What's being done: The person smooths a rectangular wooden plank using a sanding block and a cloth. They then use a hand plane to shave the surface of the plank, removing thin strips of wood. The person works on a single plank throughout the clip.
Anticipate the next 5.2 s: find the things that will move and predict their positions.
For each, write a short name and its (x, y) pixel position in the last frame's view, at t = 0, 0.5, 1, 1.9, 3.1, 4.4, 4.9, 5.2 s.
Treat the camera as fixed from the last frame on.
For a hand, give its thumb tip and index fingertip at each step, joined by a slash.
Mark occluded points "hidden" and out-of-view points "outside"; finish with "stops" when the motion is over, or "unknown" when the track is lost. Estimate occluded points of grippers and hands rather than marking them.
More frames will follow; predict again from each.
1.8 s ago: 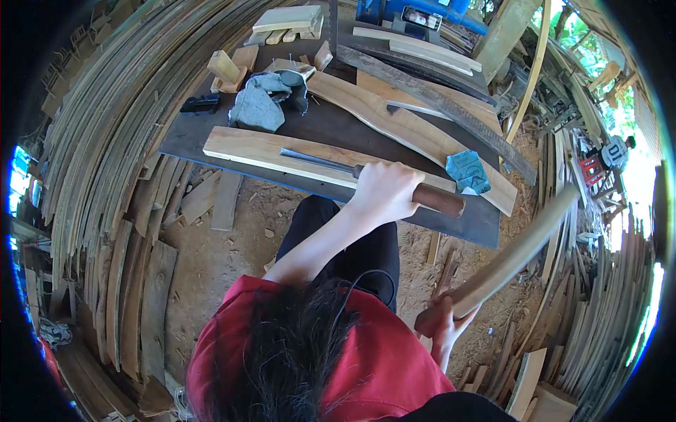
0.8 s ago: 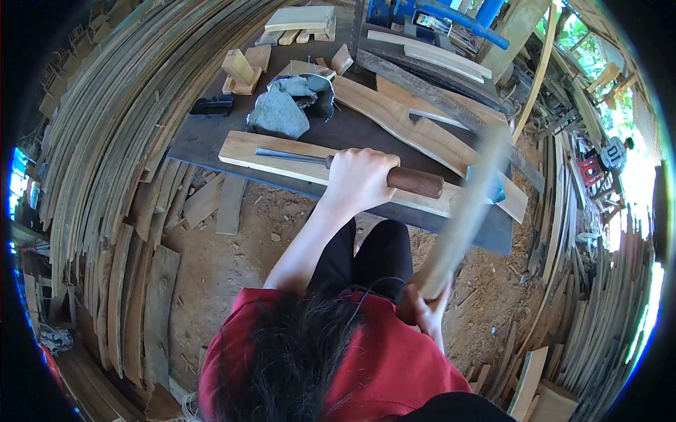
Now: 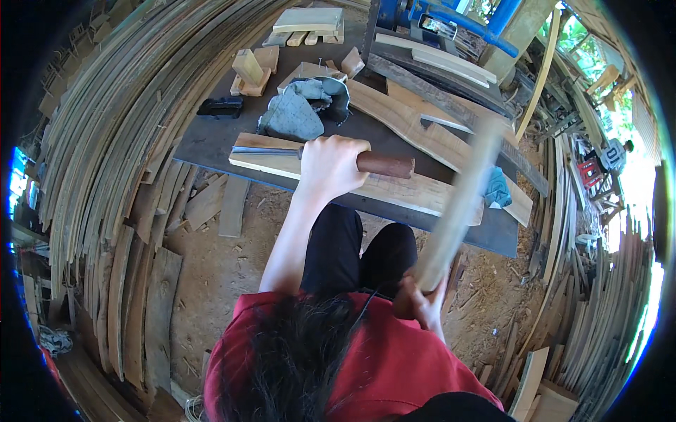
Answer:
chisel with brown wooden handle: (322, 157) (393, 203) (459, 231) (421, 203) (287, 145) (444, 220) (411, 201) (400, 193)
long wooden striking stick: (456, 219) (494, 242) (554, 315) (523, 279) (477, 225) (514, 273) (515, 266) (485, 242)
left hand: (358, 165)/(361, 156) (423, 222)/(431, 202) (483, 259)/(490, 249) (451, 230)/(453, 216) (324, 127)/(310, 137) (472, 243)/(478, 236) (444, 220)/(446, 210) (434, 212)/(438, 198)
right hand: (406, 279)/(428, 259) (445, 286)/(467, 268) (506, 317)/(520, 313) (464, 309)/(485, 294) (427, 283)/(452, 258) (464, 322)/(493, 307) (460, 310)/(490, 291) (431, 311)/(463, 285)

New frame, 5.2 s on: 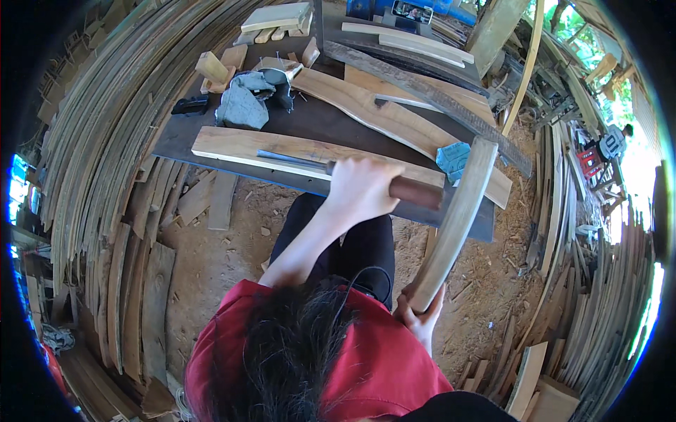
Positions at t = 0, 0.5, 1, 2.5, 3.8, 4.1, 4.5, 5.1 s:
chisel with brown wooden handle: (351, 174) (324, 162) (309, 159) (245, 133) (367, 185) (352, 176) (334, 169) (317, 166)
long wooden striking stick: (457, 227) (465, 226) (484, 227) (368, 173) (502, 262) (500, 247) (483, 226) (494, 230)
left hand: (389, 192)/(393, 178) (362, 176)/(362, 168) (347, 171)/(345, 166) (277, 134)/(273, 128) (406, 205)/(411, 193) (391, 197)/(398, 183) (375, 188)/(376, 179) (365, 176)/(355, 176)
right hand: (398, 300)/(435, 273) (397, 290)/(427, 276) (400, 272)/(430, 263) (339, 258)/(362, 233) (419, 289)/(453, 274) (421, 281)/(454, 265) (410, 277)/(446, 259) (399, 269)/(431, 252)

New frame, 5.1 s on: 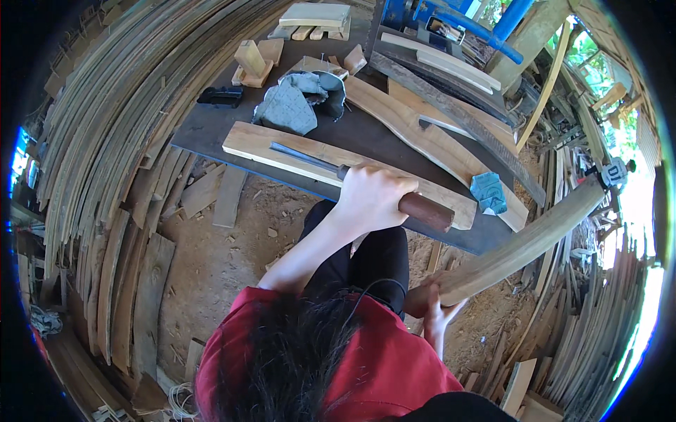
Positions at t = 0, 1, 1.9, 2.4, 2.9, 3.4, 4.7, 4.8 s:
chisel with brown wooden handle: (362, 181) (296, 157) (457, 244) (442, 210) (419, 184) (388, 160) (327, 139) (327, 138)
long wooden striking stick: (513, 254) (418, 201) (543, 291) (513, 273) (512, 267) (515, 258) (463, 198) (462, 199)
left hand: (409, 197)/(400, 196) (327, 168)/(333, 160) (481, 280)/(493, 271) (472, 240)/(474, 233) (456, 209)/(455, 202) (425, 179)/(424, 170) (367, 154)/(369, 141) (368, 154)/(371, 140)
right hand: (426, 286)/(455, 270) (374, 275)/(399, 250) (487, 306)/(514, 306) (453, 309)/(485, 299) (456, 297)/(480, 286) (448, 285)/(474, 270) (400, 256)/(427, 234) (394, 255)/(422, 233)

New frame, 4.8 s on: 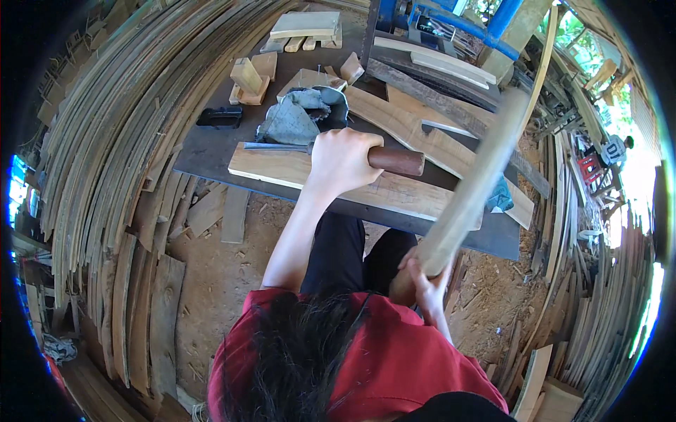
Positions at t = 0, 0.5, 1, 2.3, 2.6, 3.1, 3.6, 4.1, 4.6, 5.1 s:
chisel with brown wooden handle: (333, 152) (367, 179) (445, 223) (382, 188) (356, 178) (337, 175) (319, 168) (286, 159) (426, 223) (478, 248)
long wooden striking stick: (470, 200) (488, 213) (547, 278) (492, 231) (498, 225) (487, 220) (434, 205) (380, 196) (536, 249) (564, 305)
left hand: (375, 165)/(377, 150) (399, 188)/(403, 174) (473, 247)/(476, 236) (412, 205)/(414, 199) (387, 192)/(391, 185) (370, 188)/(372, 184) (351, 180)/(355, 174) (315, 163)/(316, 156) (450, 258)/(460, 244) (503, 281)/(505, 271)
right hand: (408, 261)/(433, 237) (437, 269)/(453, 247) (491, 311)/(509, 291) (438, 288)/(459, 265) (441, 280)/(462, 260) (421, 278)/(442, 257) (400, 280)/(421, 256) (377, 280)/(395, 252) (480, 281)/(509, 271) (512, 316)/(536, 313)

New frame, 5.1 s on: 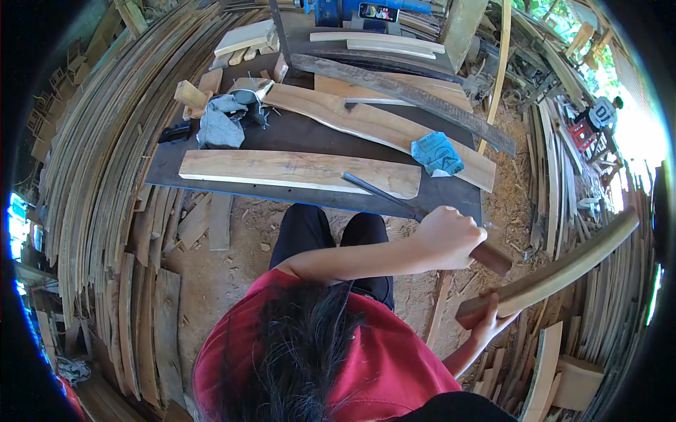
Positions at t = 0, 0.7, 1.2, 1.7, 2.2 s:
chisel with brown wooden handle: (428, 219) (414, 203) (402, 196) (377, 185) (347, 175)
long wooden striking stick: (553, 277) (525, 264) (519, 262) (502, 262) (454, 233)
left hand: (464, 254)/(465, 242) (448, 232)/(450, 224) (440, 223)/(441, 213) (419, 203)/(418, 196) (386, 191)/(388, 180)
right hand: (490, 295)/(522, 289) (466, 301)/(494, 289) (463, 293)/(485, 281) (448, 293)/(472, 281) (405, 289)/(429, 274)

